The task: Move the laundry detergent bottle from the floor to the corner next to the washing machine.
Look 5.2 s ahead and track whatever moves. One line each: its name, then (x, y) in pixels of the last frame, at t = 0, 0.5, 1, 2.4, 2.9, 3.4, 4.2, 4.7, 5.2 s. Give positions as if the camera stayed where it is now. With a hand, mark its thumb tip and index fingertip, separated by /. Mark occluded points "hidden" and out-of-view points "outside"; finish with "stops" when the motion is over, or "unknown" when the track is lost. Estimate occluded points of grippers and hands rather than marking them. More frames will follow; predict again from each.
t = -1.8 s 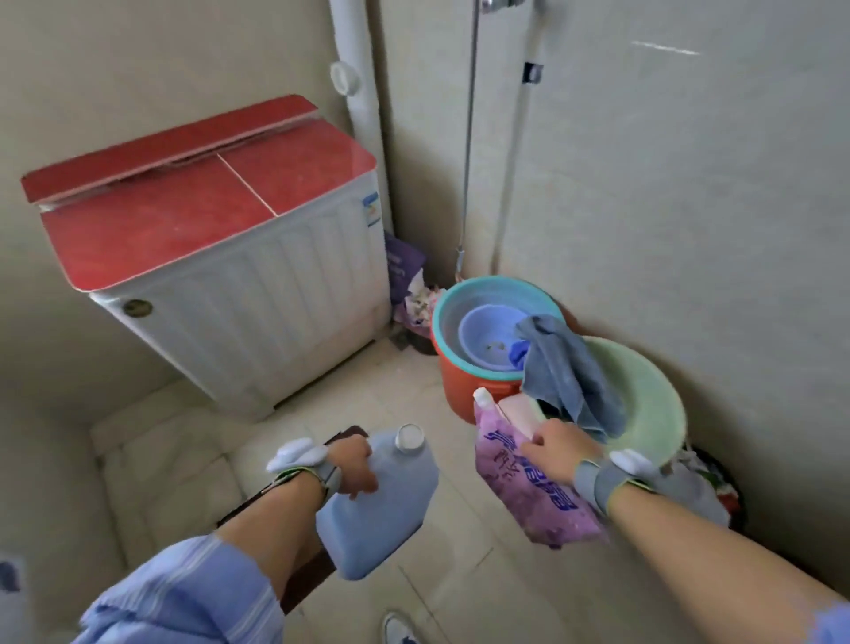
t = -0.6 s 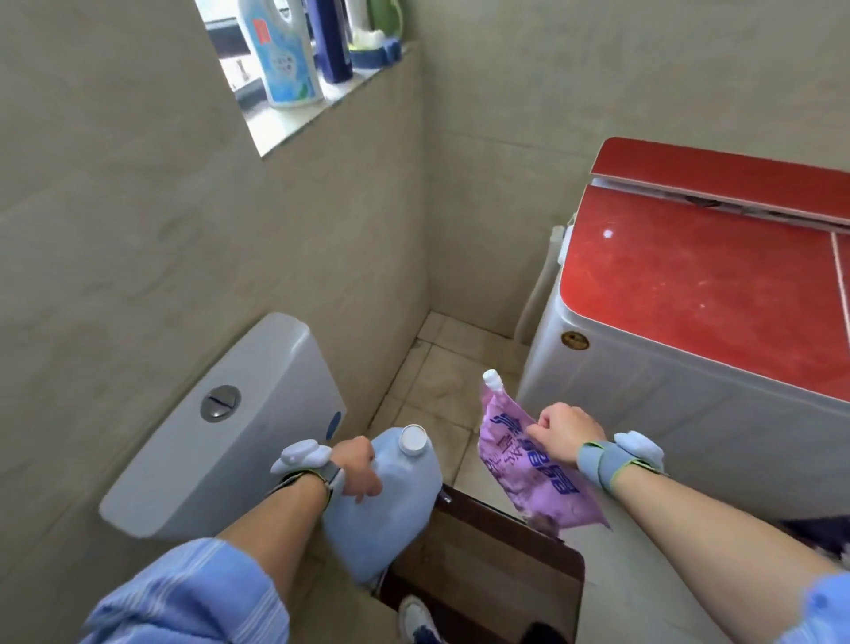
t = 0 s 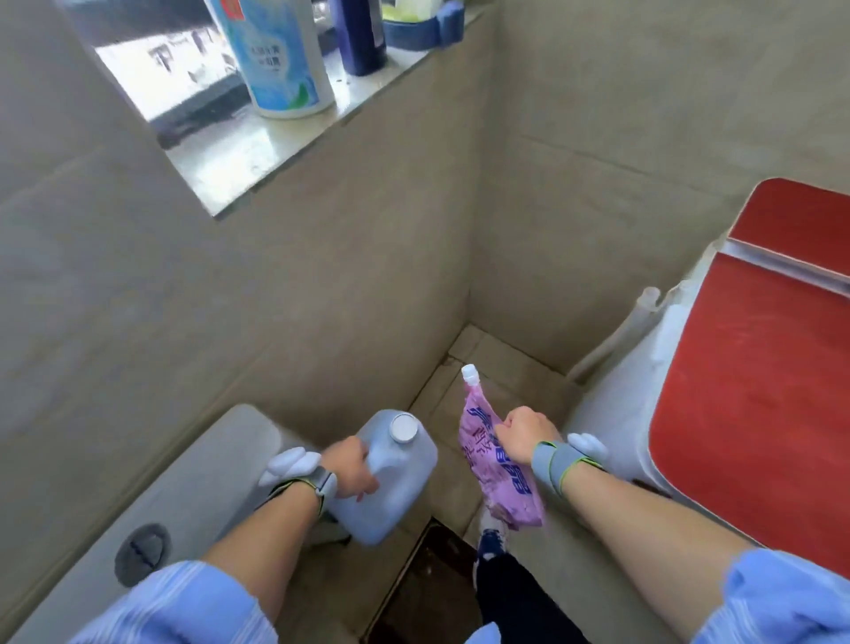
pale blue detergent jug: (386, 475) (440, 392) (473, 386) (480, 401) (474, 391) (510, 357) (522, 357) stops
pink detergent refill pouch: (497, 458) (519, 412) (551, 405) (547, 410) (558, 412) (567, 411) (556, 405) (556, 363) (556, 363)
left hand: (367, 490)/(359, 484) (431, 399)/(427, 394) (471, 397)/(469, 392) (476, 411)/(475, 402) (472, 399)/(470, 390) (510, 363)/(508, 357) (506, 353)/(511, 351) (486, 334)/(495, 331) (448, 366)/(457, 358)
right hand: (501, 428)/(507, 442) (536, 353)/(540, 364) (555, 352)/(565, 359) (548, 372)/(549, 374) (560, 369)/(569, 376) (567, 362)/(573, 372) (546, 368)/(551, 371) (529, 329)/(535, 334) (516, 347)/(522, 352)

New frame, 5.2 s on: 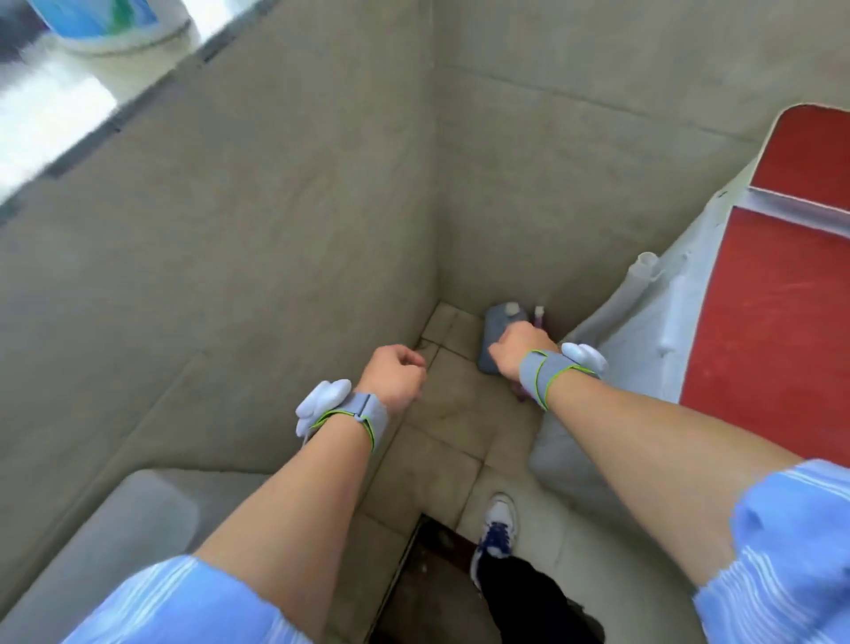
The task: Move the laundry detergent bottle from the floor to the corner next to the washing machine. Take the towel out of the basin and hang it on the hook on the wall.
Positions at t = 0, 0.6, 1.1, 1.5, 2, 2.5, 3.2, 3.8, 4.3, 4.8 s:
left hand: (414, 380)/(423, 371) outside unknown
right hand: (495, 345)/(502, 349) outside unknown

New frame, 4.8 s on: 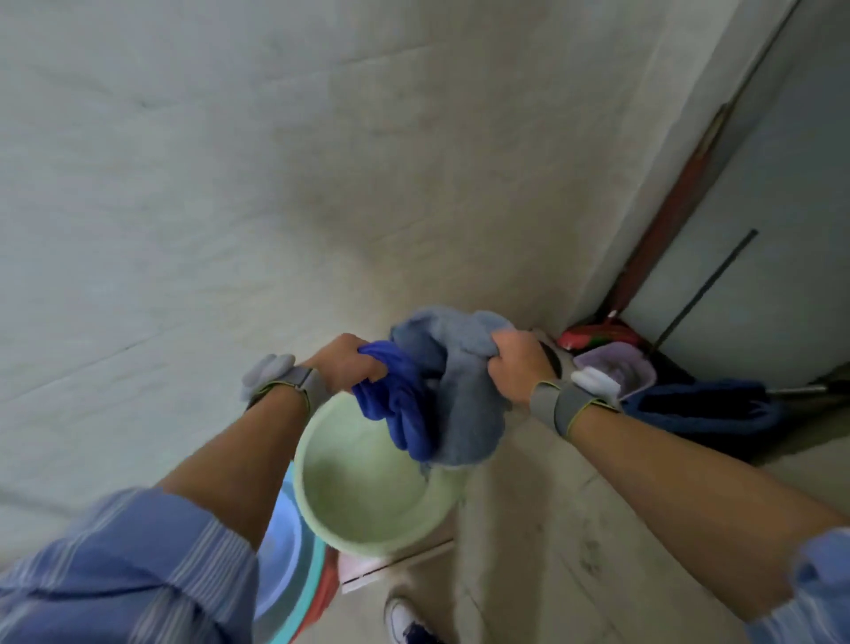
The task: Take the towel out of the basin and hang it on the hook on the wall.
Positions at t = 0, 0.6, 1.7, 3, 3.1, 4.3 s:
grey-blue towel: (458, 382) outside hidden outside stops
royal blue towel: (398, 396) outside hidden outside outside hidden
left hand: (376, 378)/(372, 378) outside unknown
right hand: (494, 348)/(489, 346) outside unknown

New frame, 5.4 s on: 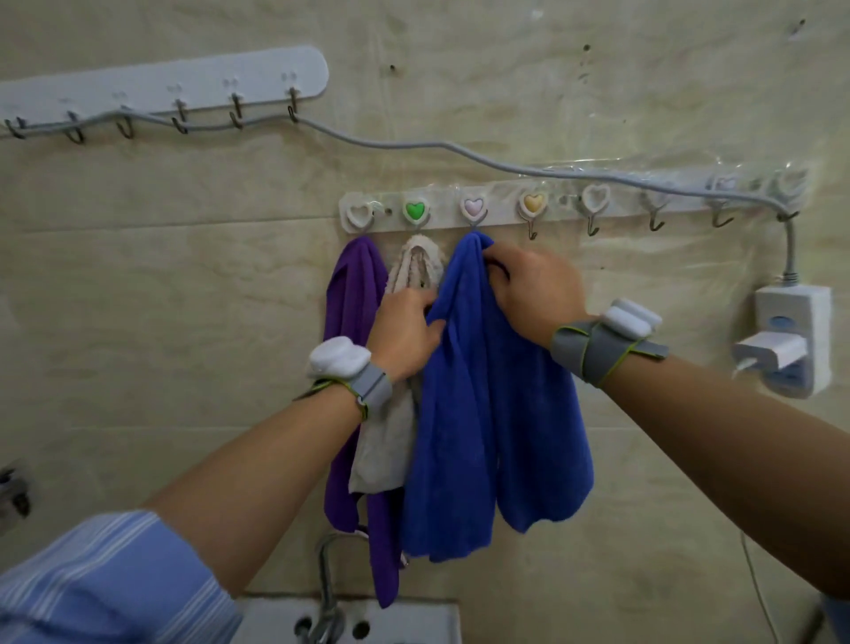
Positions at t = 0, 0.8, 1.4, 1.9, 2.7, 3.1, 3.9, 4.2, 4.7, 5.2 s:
grey-blue towel: outside outside outside outside outside outside (470, 535) (525, 471) (534, 385) (531, 407)
royal blue towel: (491, 405) (447, 500) stops
left hand: (439, 320)/(441, 316) outside outside outside outside outside (448, 411)/(453, 375) (466, 310)/(470, 295) (514, 230)/(513, 218) (500, 338)/(500, 318)
right hand: (495, 263)/(483, 255) outside outside outside outside (338, 609)/(338, 615) (496, 382)/(480, 385) (531, 304)/(529, 283) (558, 207)/(550, 199) (551, 280)/(535, 268)

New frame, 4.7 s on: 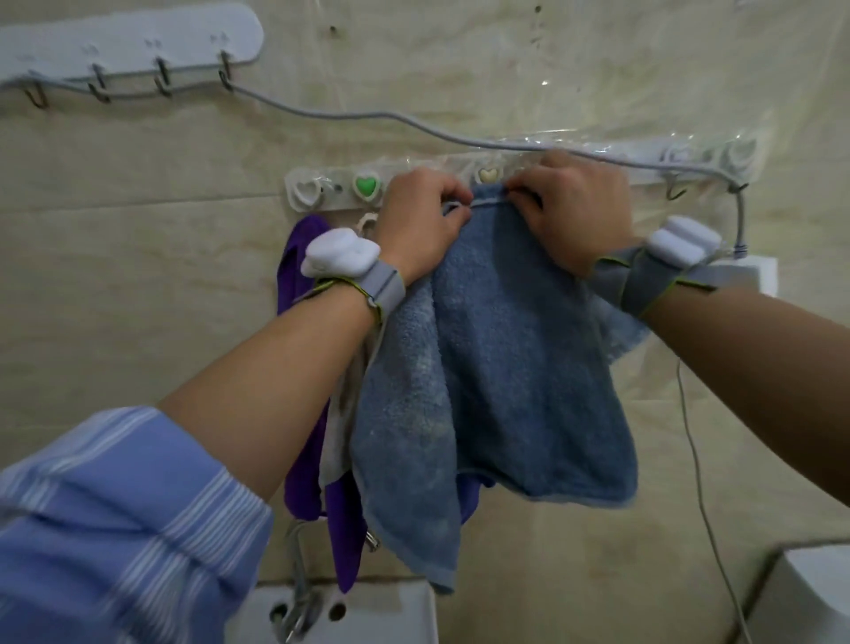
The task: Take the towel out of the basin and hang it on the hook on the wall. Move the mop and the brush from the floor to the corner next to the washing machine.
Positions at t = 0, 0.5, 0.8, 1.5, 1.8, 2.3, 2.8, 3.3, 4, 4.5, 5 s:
grey-blue towel: (491, 365) (491, 388) (480, 385) (468, 444) (468, 444) hidden hidden hidden hidden hidden hidden
left hand: (468, 207)/(468, 195) (460, 319)/(460, 299) (444, 414)/(440, 421) outside outside unknown
right hand: (512, 182)/(506, 175) (509, 259)/(494, 247) (513, 303)/(503, 282) (281, 566)/(277, 555) outside outside unknown

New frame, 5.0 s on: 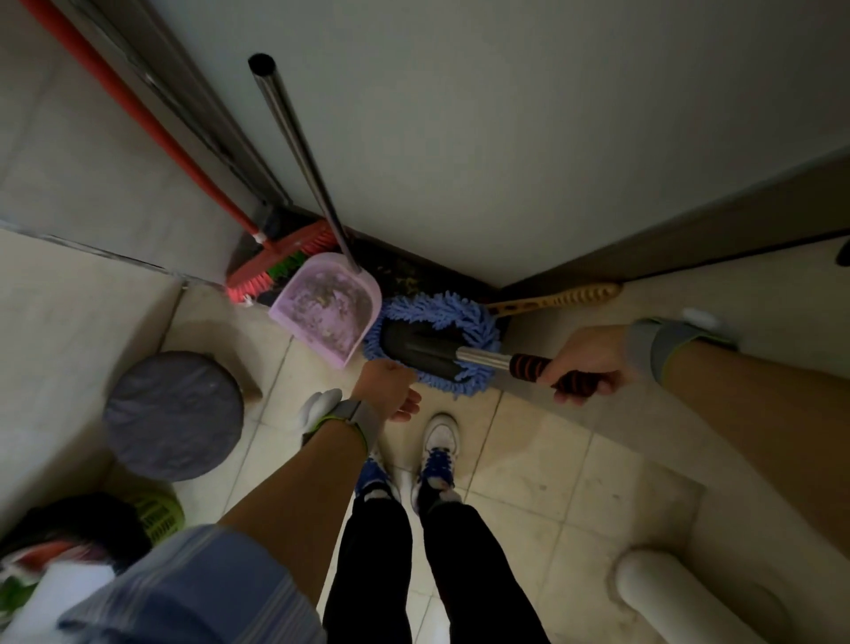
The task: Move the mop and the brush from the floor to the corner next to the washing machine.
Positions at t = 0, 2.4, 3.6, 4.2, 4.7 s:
short-handled blue mop: (436, 345) (379, 414) outside outside outside
wooden-handled brush: (551, 300) (477, 377) outside outside outside
left hand: (413, 374)/(414, 382) (349, 477)/(350, 487) outside unknown
right hand: (538, 388)/(551, 389) (488, 366)/(505, 367) outside unknown

